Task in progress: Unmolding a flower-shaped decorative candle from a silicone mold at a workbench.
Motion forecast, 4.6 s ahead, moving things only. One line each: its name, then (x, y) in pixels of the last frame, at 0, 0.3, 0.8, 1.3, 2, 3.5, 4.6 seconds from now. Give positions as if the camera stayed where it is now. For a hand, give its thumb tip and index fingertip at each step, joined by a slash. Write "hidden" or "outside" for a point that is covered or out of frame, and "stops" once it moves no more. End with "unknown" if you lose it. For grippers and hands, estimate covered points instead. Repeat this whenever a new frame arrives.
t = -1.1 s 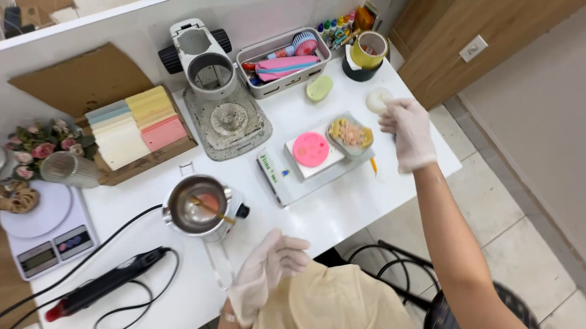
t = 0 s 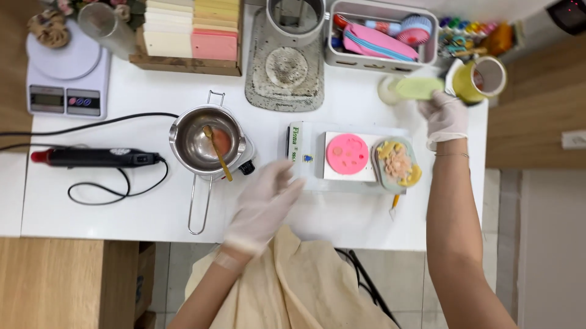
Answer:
pale green oval wax piece: (418, 88) (475, 219) (299, 225) (299, 214) (305, 207) (285, 206) (234, 248)
round pink silicone mold: (347, 154) (347, 154) (347, 154) (347, 154) (357, 158) (352, 163) (303, 211)
left hand: (303, 186)/(290, 162) (355, 185)/(359, 119) (353, 187)/(357, 132) (355, 185)/(334, 134) (339, 151)/(334, 146) (293, 212)/(293, 189) (150, 190)/(141, 136)
right hand: (439, 93)/(437, 91) (490, 237)/(488, 227) (319, 227)/(318, 224) (315, 201)/(316, 201) (367, 166)/(370, 160) (373, 168)/(377, 163) (123, 301)/(135, 293)

